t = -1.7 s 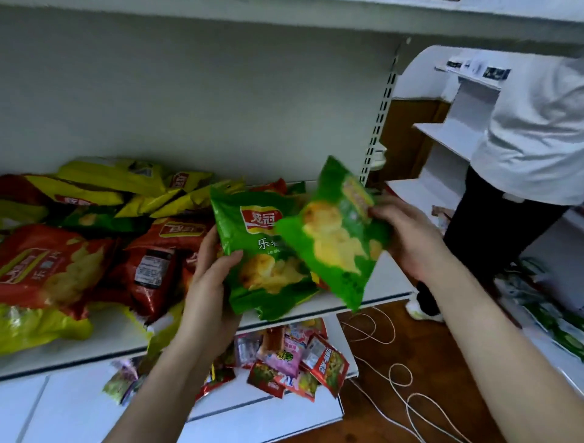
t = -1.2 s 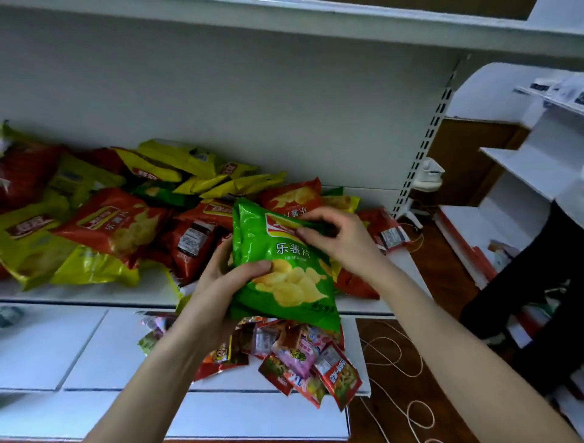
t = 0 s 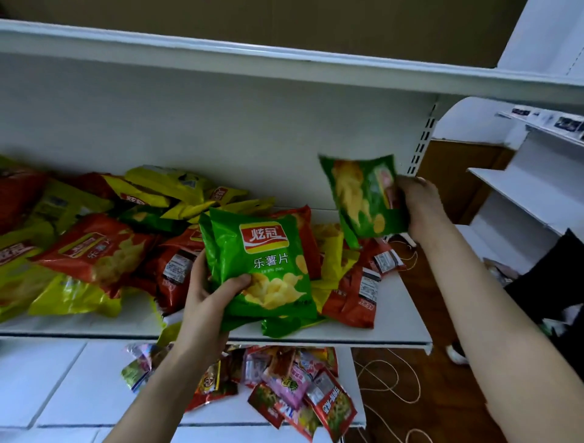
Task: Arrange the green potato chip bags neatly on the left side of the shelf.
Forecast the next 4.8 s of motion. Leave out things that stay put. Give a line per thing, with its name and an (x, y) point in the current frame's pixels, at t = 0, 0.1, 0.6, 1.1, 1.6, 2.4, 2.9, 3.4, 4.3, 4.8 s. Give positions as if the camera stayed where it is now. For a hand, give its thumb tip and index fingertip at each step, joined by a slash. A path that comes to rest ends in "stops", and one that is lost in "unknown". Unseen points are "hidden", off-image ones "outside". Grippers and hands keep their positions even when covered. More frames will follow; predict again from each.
green potato chip bag: (210, 256) (209, 264) (35, 311) outside outside outside outside outside outside outside
green potato chip bag: (262, 267) (264, 273) (94, 296) outside outside outside outside outside outside outside
green potato chip bag: (365, 196) (341, 247) (146, 310) outside outside outside outside outside outside outside
left hand: (256, 282)/(231, 238) (264, 294)/(231, 245) (67, 365)/(97, 273) outside outside outside outside outside outside outside
right hand: (391, 178)/(384, 176) (359, 201)/(351, 205) (128, 221)/(143, 229) outside outside outside outside outside outside outside

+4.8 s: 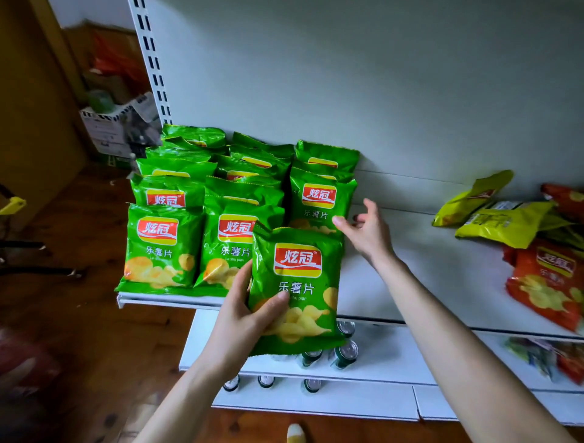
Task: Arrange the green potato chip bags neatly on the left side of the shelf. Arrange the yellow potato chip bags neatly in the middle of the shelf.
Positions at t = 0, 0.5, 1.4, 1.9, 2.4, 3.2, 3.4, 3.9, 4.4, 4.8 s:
green potato chip bag: (296, 288) (344, 239) (315, 227) (317, 234) stops
green potato chip bag: (319, 208) (313, 184) stops
yellow potato chip bag: (472, 198) (472, 198) (472, 198) (472, 198) (472, 198) (395, 225) (422, 231) (392, 227) (391, 220) (409, 229)
yellow potato chip bag: (505, 222) (505, 222) (505, 222) (505, 222) (508, 221) (516, 185) (519, 238) (472, 250) (479, 235) (503, 255)
yellow potato chip bag: hidden hidden hidden hidden hidden (568, 217) (549, 216) (512, 215) (579, 236) (576, 243)
left hand: (286, 298)/(273, 260) (311, 287)/(289, 249) (304, 354)/(308, 311) (410, 325)/(399, 307) (515, 271)/(498, 236) (437, 219)/(422, 212) (505, 206)/(476, 212) (479, 241)/(448, 228) (485, 226)/(468, 216) (524, 233)/(485, 224)
right hand: (334, 218)/(360, 201) (353, 268)/(370, 241) (326, 243)/(347, 229) (495, 234)/(497, 233) (537, 216)/(550, 200) (549, 174)/(547, 170) (529, 214)/(535, 204) (513, 214)/(510, 206) (569, 196)/(570, 215) (542, 199)/(564, 213)

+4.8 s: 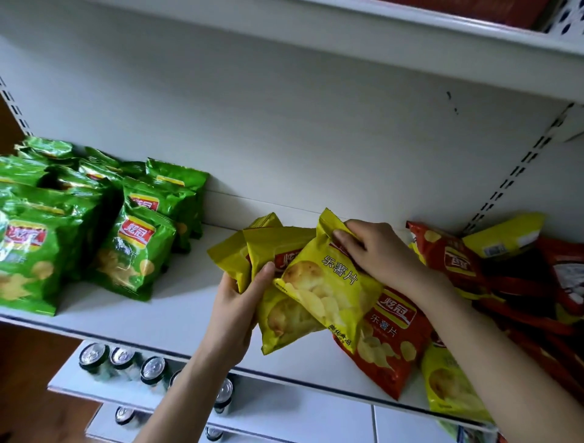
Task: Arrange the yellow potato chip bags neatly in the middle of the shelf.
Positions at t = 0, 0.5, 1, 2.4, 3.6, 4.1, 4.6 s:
yellow potato chip bag: (235, 254) (238, 256) (216, 256) (218, 256) (259, 279) (281, 250) (287, 256)
yellow potato chip bag: (278, 288) (280, 290) (269, 283) (272, 290) (290, 214) stops
yellow potato chip bag: (330, 279) (325, 269) (309, 232) (304, 201) stops
left hand: (277, 262)/(270, 251) (288, 279)/(281, 259) (254, 263)/(249, 249) (249, 268)/(250, 259) (237, 247)/(258, 255) (263, 278)/(262, 235) (265, 290)/(269, 251)
right hand: (332, 229)/(351, 247) (332, 209)/(331, 227) (323, 246)/(341, 218) (292, 294)/(300, 259) (273, 307)/(291, 267) (289, 273)/(314, 244) (460, 347)/(471, 339)

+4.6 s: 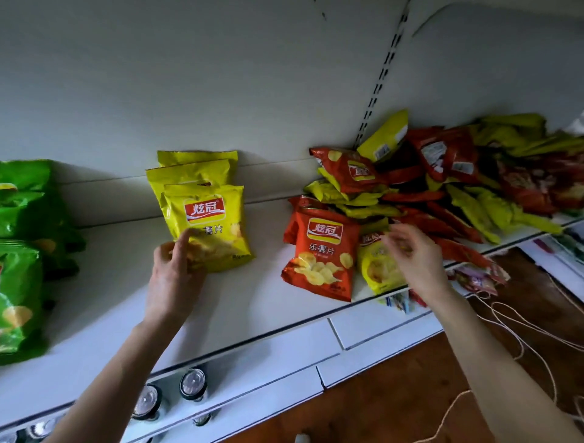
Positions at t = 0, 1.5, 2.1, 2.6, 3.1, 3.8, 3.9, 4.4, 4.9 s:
yellow potato chip bag: (207, 226) (218, 232) stops
yellow potato chip bag: (381, 258) (336, 240) (323, 224) (307, 199) (305, 186) (293, 230) (279, 240) (90, 366) (40, 360)
yellow potato chip bag: (368, 211) (394, 172) (382, 234) (358, 219) (352, 191) (310, 226) (299, 232) (180, 320) (137, 337)
yellow potato chip bag: (384, 137) (384, 137) (384, 137) (373, 147) (414, 132) (350, 209) (348, 218) (259, 210) (210, 235)
left hand: (199, 270)/(184, 228) (312, 229)/(314, 215) (324, 202)/(306, 187) (348, 222)/(314, 192) (341, 197)/(306, 173) (339, 234)/(292, 215) (331, 241)/(278, 222) (184, 339)/(114, 330) (138, 353)/(78, 333)
right hand: (383, 239)/(388, 229) (425, 144)/(424, 142) (382, 173)/(376, 173) (378, 149)/(373, 120) (421, 139)/(420, 127) (379, 203)/(364, 174) (384, 226)/(362, 192) (270, 228)/(290, 183) (221, 249)/(248, 210)

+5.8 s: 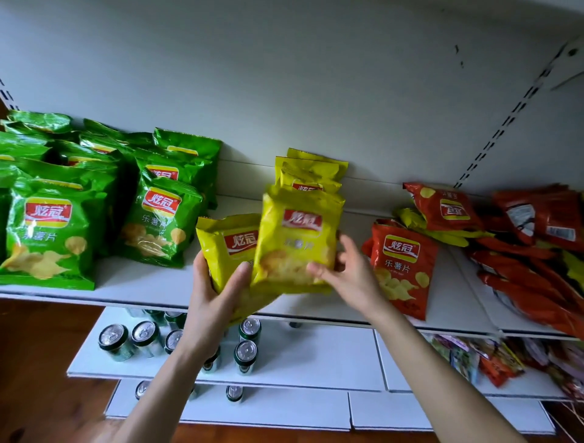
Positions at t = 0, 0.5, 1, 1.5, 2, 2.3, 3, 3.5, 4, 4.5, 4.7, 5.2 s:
yellow potato chip bag: (233, 260) (224, 274) (304, 252) (309, 253) (312, 253) (312, 252) (316, 249) (318, 255) stops
yellow potato chip bag: (297, 239) (308, 231) (316, 203) stops
yellow potato chip bag: (308, 199) (308, 185) (308, 185) (308, 185) (317, 180) stops
red potato chip bag: (443, 207) (443, 207) (443, 207) (443, 207) (443, 207) (443, 207) (443, 207) (443, 207) (454, 204) (500, 201) stops
yellow potato chip bag: (427, 227) (427, 227) (427, 227) (427, 227) (427, 227) (427, 227) (427, 227) (427, 227) (427, 227) (432, 223) (421, 226) (495, 258)
left hand: (254, 268)/(230, 245) (217, 281)/(202, 257) (297, 259)/(278, 231) (293, 219)/(262, 203) (311, 183)/(301, 165) (310, 183)/(303, 173) (302, 275)/(299, 241) (310, 273)/(306, 248) (421, 272)/(413, 250) (449, 285)/(447, 261) (458, 282)/(445, 260) (524, 260)/(466, 204)
right hand: (303, 265)/(321, 238) (312, 251)/(343, 224) (328, 263)/(351, 238) (318, 259)/(336, 238) (320, 255)/(338, 230) (321, 254)/(339, 230) (325, 254)/(347, 223) (421, 227)/(420, 221) (474, 217)/(467, 209) (463, 234)/(457, 206) (454, 221)/(444, 219) (537, 229)/(533, 225)

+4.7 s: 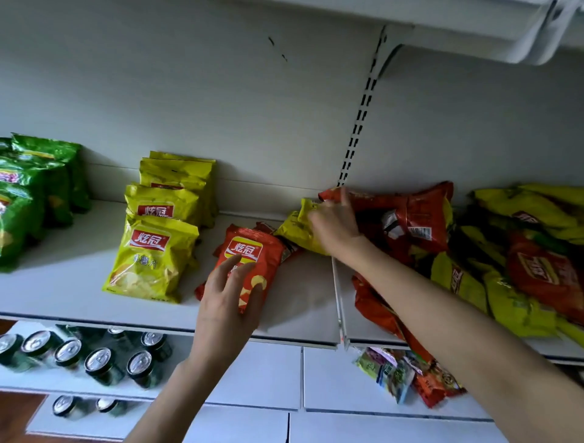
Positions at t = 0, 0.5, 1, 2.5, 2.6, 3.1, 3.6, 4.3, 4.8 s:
yellow potato chip bag: (304, 228) (325, 258) (240, 280) (340, 263) (357, 261) (335, 253) (311, 247) (355, 249) (228, 305)
yellow potato chip bag: (280, 228) (280, 228) (296, 227) (486, 324) (516, 330) (442, 293) (411, 271) (506, 285) (334, 340)
yellow potato chip bag: (458, 285) (458, 285) (458, 285) (548, 283) outside (460, 306) (438, 277) (502, 272) (367, 306)
yellow potato chip bag: hidden hidden hidden (519, 242) (519, 242) (519, 242) (446, 234) (557, 255) (468, 262)
left hand: (259, 284)/(253, 260) (302, 257)/(268, 198) (217, 277)/(201, 284) (451, 309)/(393, 296) (468, 312)/(416, 299) (454, 317)/(397, 280) (416, 291)/(372, 263) (484, 287)/(441, 265) (361, 327)/(299, 312)
right hand: (314, 221)/(309, 220) (326, 223)/(323, 219) (321, 232)/(319, 219) (550, 281)/(544, 280) (550, 307)/(545, 310) (455, 299)/(441, 266) (441, 203)/(444, 201) (544, 234)/(509, 201) (469, 207)/(465, 206)

